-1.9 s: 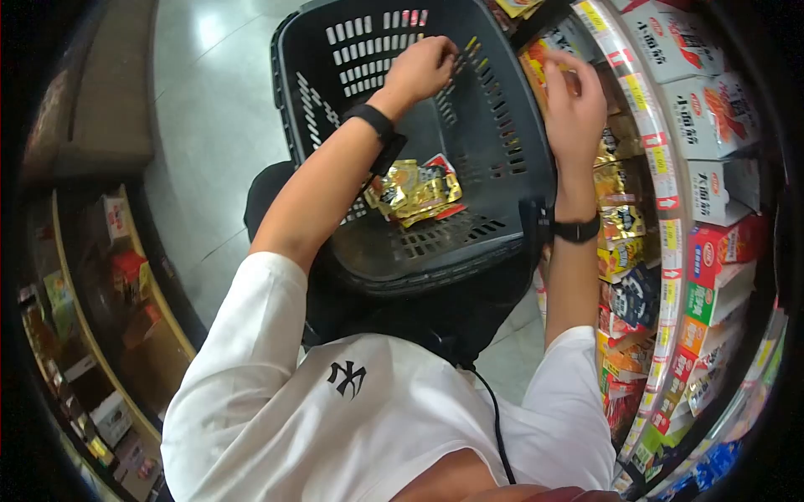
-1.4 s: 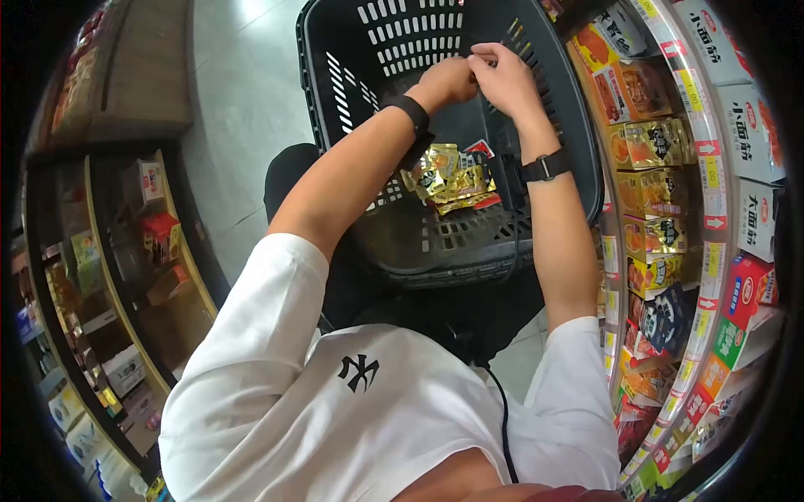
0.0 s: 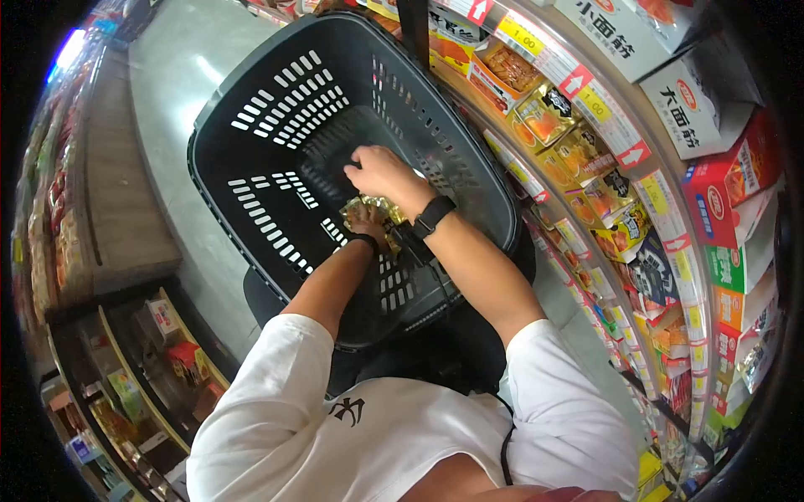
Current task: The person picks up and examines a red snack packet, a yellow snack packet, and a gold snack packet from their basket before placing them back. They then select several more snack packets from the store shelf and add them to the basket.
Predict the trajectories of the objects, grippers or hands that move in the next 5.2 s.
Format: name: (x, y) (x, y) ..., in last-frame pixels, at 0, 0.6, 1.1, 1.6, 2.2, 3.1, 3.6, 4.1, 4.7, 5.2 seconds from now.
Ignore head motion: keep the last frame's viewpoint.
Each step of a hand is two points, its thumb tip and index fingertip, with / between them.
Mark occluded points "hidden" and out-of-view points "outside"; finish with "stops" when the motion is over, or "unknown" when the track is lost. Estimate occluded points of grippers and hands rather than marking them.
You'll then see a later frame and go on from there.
red and silver snack packet: hidden hidden hidden hidden (447, 285) (307, 193) (303, 184) (295, 154) (304, 138) (311, 142)
yellow snack packet: hidden hidden hidden (401, 261) (403, 244) stops
bunch of gold snack packets: (374, 218) (378, 209) (399, 246) (405, 249) (392, 260) stops
left hand: (387, 247)/(379, 215) (393, 249)/(394, 218) (392, 262)/(387, 253) (420, 188)/(423, 181) (355, 211)/(357, 198) (275, 161)/(280, 185) (285, 147)/(282, 171) (270, 120)/(267, 146) (279, 117)/(279, 123) (288, 116)/(289, 122)
right hand: (348, 169)/(361, 165) (403, 230)/(405, 219) (419, 255)/(417, 241) (426, 268)/(422, 254) (444, 279)/(434, 263) (308, 173)/(310, 175) (314, 184)/(310, 169) (324, 147)/(342, 114) (339, 127)/(352, 118) (343, 130)/(355, 133)

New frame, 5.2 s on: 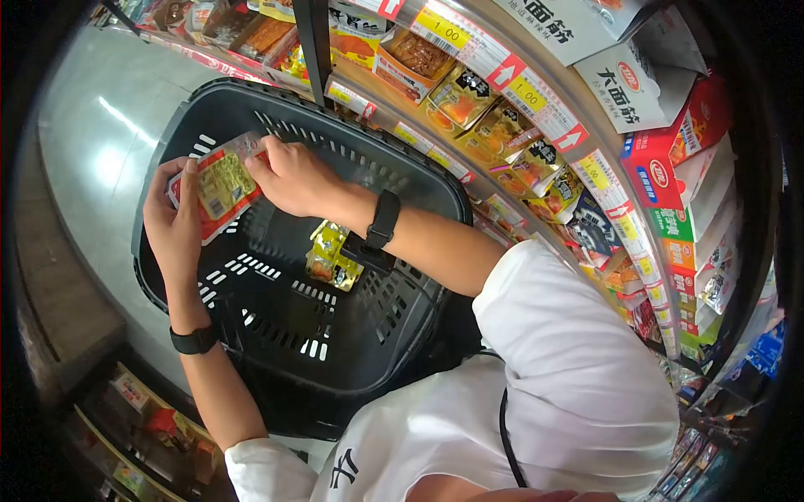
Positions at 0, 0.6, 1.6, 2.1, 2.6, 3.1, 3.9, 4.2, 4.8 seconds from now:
red and silver snack packet: (221, 187) (221, 184) (242, 179) (248, 181) (246, 192) (230, 153) (234, 149) (234, 149) (234, 159)
left hand: (191, 162)/(193, 166) (189, 163)/(194, 167) (204, 187)/(213, 191) (209, 174)/(218, 197) (215, 175)/(218, 193) (205, 167)/(203, 165) (227, 182)/(205, 164) (227, 181)/(205, 163) (211, 164)/(205, 158)
right hand: (251, 160)/(264, 158) (248, 157)/(263, 148) (254, 143)/(257, 125) (253, 141)/(256, 122) (252, 144)/(244, 133) (243, 136)/(242, 138) (250, 135)/(244, 135) (248, 135)/(245, 134) (246, 143)/(246, 145)

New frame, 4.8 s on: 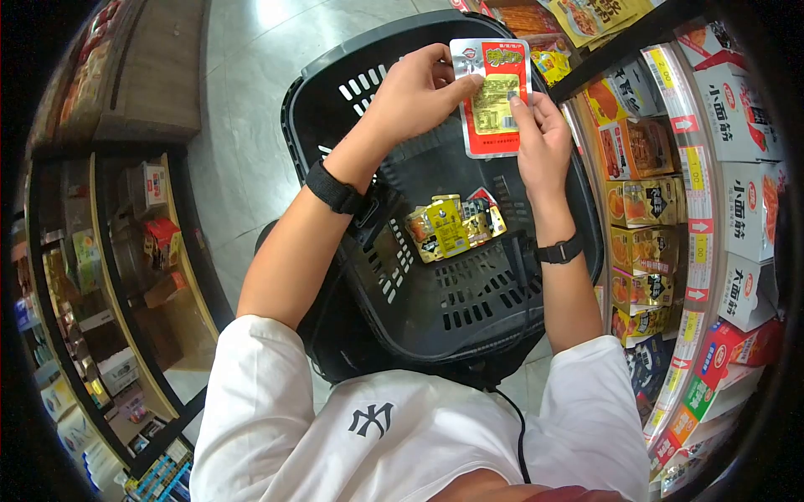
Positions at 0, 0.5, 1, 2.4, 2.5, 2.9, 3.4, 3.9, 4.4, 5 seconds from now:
red and silver snack packet: (492, 98) (488, 101) (485, 103) stops
left hand: (476, 83)/(464, 72) (472, 75)/(464, 71) (471, 78)/(460, 71) (471, 81)/(462, 72) (472, 81)/(462, 71) (475, 83)/(460, 71) (480, 83)/(453, 85) (477, 80)/(450, 79) (478, 80)/(456, 76) (480, 80)/(459, 79)
right hand: (516, 98)/(507, 98) (505, 100)/(498, 101) (499, 102)/(495, 105) (501, 101)/(492, 101) stops

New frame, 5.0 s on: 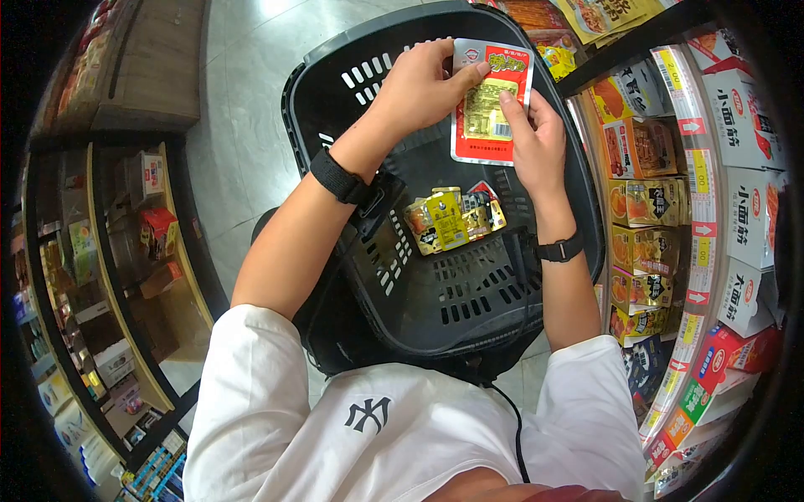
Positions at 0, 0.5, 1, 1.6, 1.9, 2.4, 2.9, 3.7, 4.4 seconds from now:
left hand: (486, 72)/(464, 70) (485, 72)/(461, 73) (484, 74)/(462, 74) (486, 75)/(463, 75) (484, 70)/(462, 75) (480, 71)/(461, 77) (469, 73)/(459, 77) (468, 75)/(456, 81) (474, 65)/(462, 69)
right hand: (505, 93)/(495, 94) (504, 93)/(498, 95) (505, 94)/(500, 95) (509, 95)/(501, 95) (509, 96)/(501, 95) (506, 97)/(499, 96) (509, 102)/(499, 101) (512, 102)/(500, 101) (502, 99)/(516, 82)

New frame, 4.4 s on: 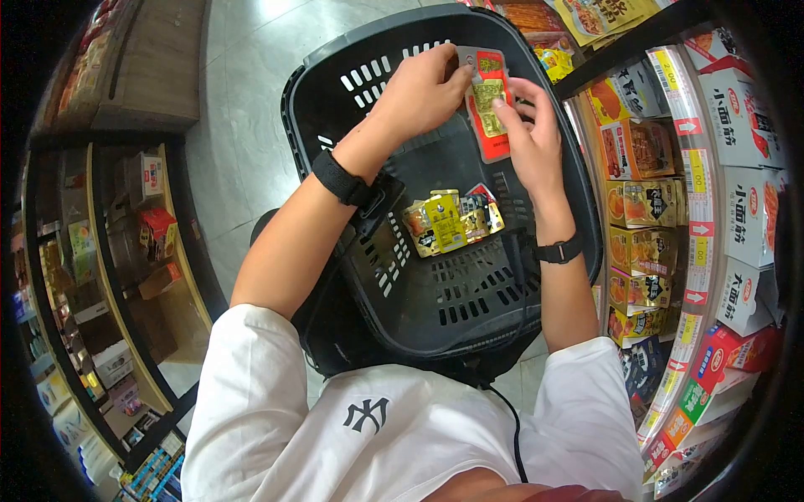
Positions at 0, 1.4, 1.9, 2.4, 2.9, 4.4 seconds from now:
red and silver snack packet: (489, 104) (590, 390) (608, 412) (613, 404) hidden hidden
left hand: (471, 68)/(459, 72) (508, 329)/(530, 289) (507, 336)/(527, 295) (507, 340)/(526, 298) (504, 337)/(523, 296) (445, 229)/(450, 210)
right hand: (499, 101)/(513, 84) (602, 399)/(613, 382) (620, 422)/(626, 426) (625, 409)/(630, 411) (639, 414)/(645, 414) (499, 129)/(492, 127)

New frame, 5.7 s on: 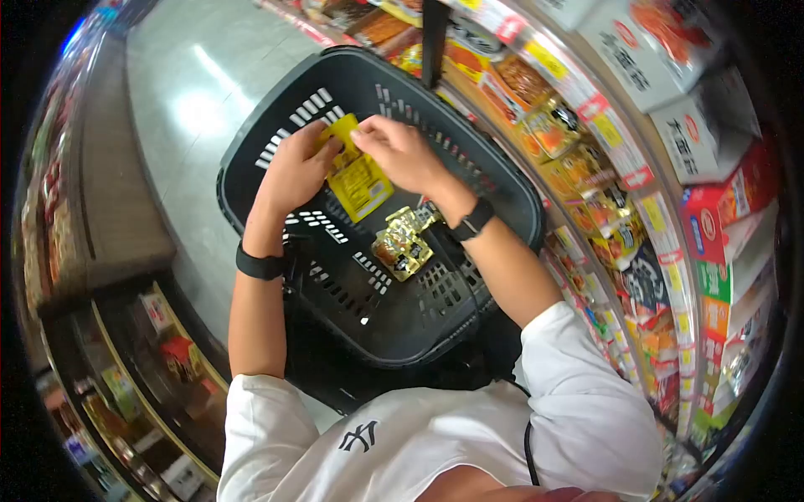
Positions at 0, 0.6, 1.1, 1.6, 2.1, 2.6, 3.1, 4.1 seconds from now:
yellow snack packet: (353, 169) (352, 150) (348, 137) (351, 144) (357, 144) (354, 132) (377, 129) (365, 134)
left hand: (336, 142)/(330, 141) (327, 139)/(316, 133) (324, 123)/(312, 122) (327, 131)/(307, 117) (333, 130)/(313, 113) (339, 117)/(332, 114) (346, 125)/(331, 110) (336, 117)/(331, 116)
right hand: (355, 138)/(355, 138) (346, 151)/(351, 147) (361, 131)/(357, 144) (366, 136)/(361, 150) (369, 144)/(367, 147) (348, 172)/(355, 142) (373, 146)/(363, 144) (370, 143)/(374, 149)

